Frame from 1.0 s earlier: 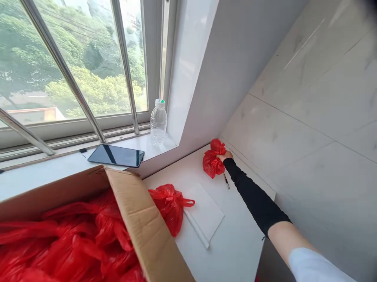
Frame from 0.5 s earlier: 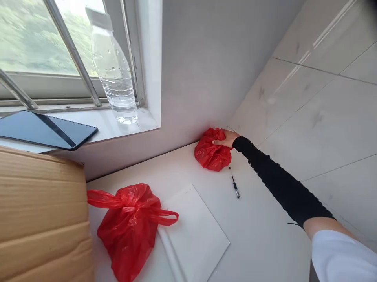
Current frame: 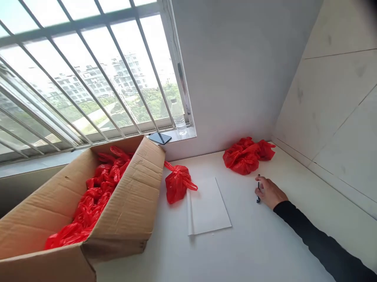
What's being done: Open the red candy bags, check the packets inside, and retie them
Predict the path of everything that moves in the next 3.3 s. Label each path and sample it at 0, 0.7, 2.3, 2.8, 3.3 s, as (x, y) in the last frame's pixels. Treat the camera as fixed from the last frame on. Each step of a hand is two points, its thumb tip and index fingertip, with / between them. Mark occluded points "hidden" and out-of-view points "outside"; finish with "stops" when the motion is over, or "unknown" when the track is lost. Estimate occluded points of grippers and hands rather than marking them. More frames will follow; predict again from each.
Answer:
red candy bag with looped handle: (178, 183) (188, 173) (216, 241) (217, 233) (195, 232)
black pen: (259, 190) (277, 192) stops
right hand: (258, 187)/(257, 180) (245, 180)/(241, 176) (228, 210)/(230, 218) unknown

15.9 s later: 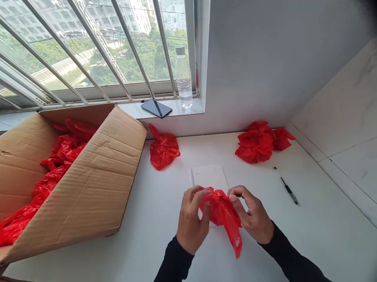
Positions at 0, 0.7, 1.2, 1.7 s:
knotted red candy bag: (223, 213) (215, 209) (214, 207) (218, 207)
left hand: (209, 204)/(214, 197) (207, 206)/(210, 208) (206, 207)/(210, 207) (210, 209)/(214, 210)
right hand: (233, 197)/(230, 201) (232, 198)/(224, 192) (223, 199)/(218, 193) (223, 206)/(222, 188)

